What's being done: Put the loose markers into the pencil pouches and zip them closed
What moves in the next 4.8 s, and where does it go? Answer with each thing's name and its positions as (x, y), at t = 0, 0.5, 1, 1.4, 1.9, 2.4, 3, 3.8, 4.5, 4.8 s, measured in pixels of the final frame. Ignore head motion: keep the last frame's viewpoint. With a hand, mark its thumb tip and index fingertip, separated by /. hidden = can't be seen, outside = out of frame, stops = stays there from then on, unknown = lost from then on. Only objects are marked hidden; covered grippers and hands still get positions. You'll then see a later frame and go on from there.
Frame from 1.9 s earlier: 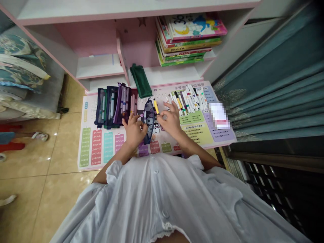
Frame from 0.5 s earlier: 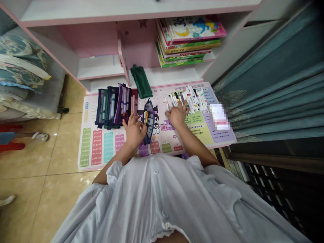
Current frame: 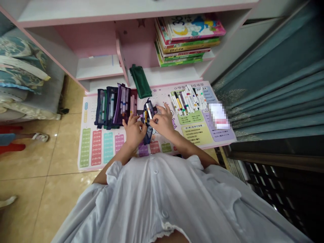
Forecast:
white marker: hidden hidden hidden (171, 107) (150, 119) (145, 116) (145, 116) hidden hidden hidden
white marker: hidden hidden hidden hidden hidden hidden (174, 102) (149, 117) (145, 116) (145, 116)
right hand: (151, 120)/(153, 124) (147, 122)/(149, 124) (172, 110)/(174, 109) (171, 111)/(172, 113) (151, 125)/(154, 129) (146, 124)/(149, 126) (175, 109)/(176, 109) (152, 125)/(154, 128) (152, 118)/(153, 120) (173, 109)/(174, 107)

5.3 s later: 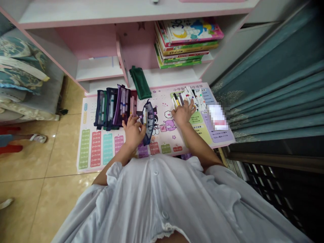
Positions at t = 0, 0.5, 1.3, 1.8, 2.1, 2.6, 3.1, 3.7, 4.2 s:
white marker: (174, 103) (147, 117) (148, 119) (148, 119) (148, 119) hidden hidden hidden hidden
yellow marker: hidden (178, 104) (178, 104) (178, 104) (173, 104) (153, 120) (149, 122) (147, 124) (147, 124)
right hand: (175, 111)/(175, 111) (150, 123)/(152, 124) (173, 108)/(174, 105) (180, 109)/(181, 109) (174, 110)/(176, 111) (155, 125)/(158, 126) (148, 127)/(151, 127) (170, 111)/(173, 108) (166, 113)/(167, 115)

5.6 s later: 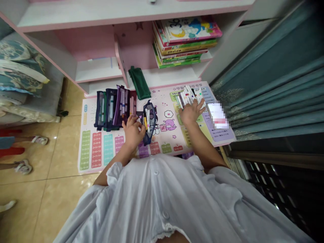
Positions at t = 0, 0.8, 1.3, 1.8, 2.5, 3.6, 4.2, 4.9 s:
white marker: (181, 103) (151, 116) (148, 118) hidden hidden hidden hidden hidden
left hand: (142, 126)/(142, 129) (142, 126)/(143, 129) (142, 126)/(142, 128) (142, 127)/(145, 127) (140, 129)/(137, 124) (133, 130)/(133, 128) stops
right hand: (182, 109)/(184, 109) (151, 122)/(153, 124) (151, 121)/(150, 123) (152, 125)/(152, 127) (151, 127)/(150, 129) (132, 130)/(134, 127) (137, 127)/(137, 130) (142, 126)/(143, 129)

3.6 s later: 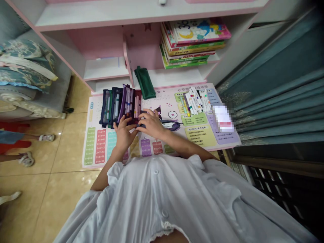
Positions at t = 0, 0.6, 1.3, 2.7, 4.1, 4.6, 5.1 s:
right hand: (136, 128)/(138, 126) (141, 126)/(141, 129) (146, 125)/(147, 129) (155, 124)/(156, 128) (164, 122)/(164, 125) (166, 121)/(166, 124) (169, 120)/(169, 123)

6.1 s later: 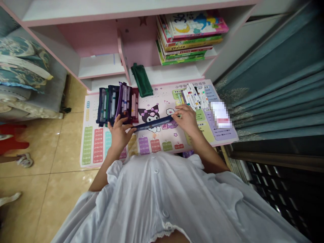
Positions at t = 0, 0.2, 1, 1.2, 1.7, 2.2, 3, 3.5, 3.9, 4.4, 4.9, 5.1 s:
navy mesh pencil pouch: (154, 122) (154, 122) (157, 123) (156, 124) (132, 113) (135, 107) (146, 109) (145, 108) (142, 105) stops
green mesh pencil pouch: (142, 80) (142, 80) (142, 80) (142, 80) (142, 80) (142, 80) (144, 79) (158, 84) (160, 97) (160, 111) (154, 125) (154, 126)
left hand: (134, 128)/(134, 128) (134, 128)/(133, 128) (145, 128)/(143, 129) (145, 129)/(145, 131) (127, 117)/(127, 120) (131, 109)/(131, 111) (133, 111)/(132, 109) (143, 112)/(142, 108) (151, 113)/(151, 113) (137, 122)/(135, 118) (135, 129)/(134, 128) (137, 131)/(136, 131)
right hand: (173, 115)/(172, 118) (174, 114)/(173, 118) (173, 113)/(171, 116) (170, 111)/(168, 114) (160, 104)/(160, 107) (155, 103)/(155, 104) (150, 93)/(147, 94) (176, 92)/(173, 91) (184, 103)/(181, 101) (186, 109)/(183, 107) (177, 117)/(174, 117) (173, 120)/(174, 115)

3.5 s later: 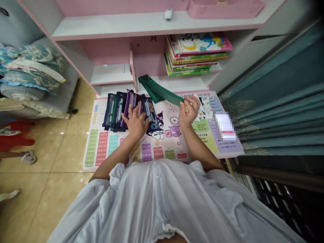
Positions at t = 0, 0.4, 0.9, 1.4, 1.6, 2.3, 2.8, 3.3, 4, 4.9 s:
green mesh pencil pouch: (166, 94) (167, 106) (166, 119) (159, 132) (159, 133) (164, 139) (164, 138) stops
left hand: (148, 118)/(147, 114) (156, 120)/(156, 119) (142, 127)/(140, 123) (140, 134)/(138, 133) (142, 137)/(140, 136) (147, 141)/(145, 140) (146, 140)/(145, 140) (145, 141)/(145, 140) (145, 141)/(145, 140) (143, 139)/(143, 138)
right hand: (182, 102)/(179, 100) (189, 113)/(186, 110) (191, 119)/(188, 116) (181, 126)/(179, 125) (178, 129)/(179, 123) (148, 139)/(148, 140) (149, 137)/(150, 140) (150, 137)/(152, 140) (153, 136)/(155, 140) (157, 134)/(158, 138)

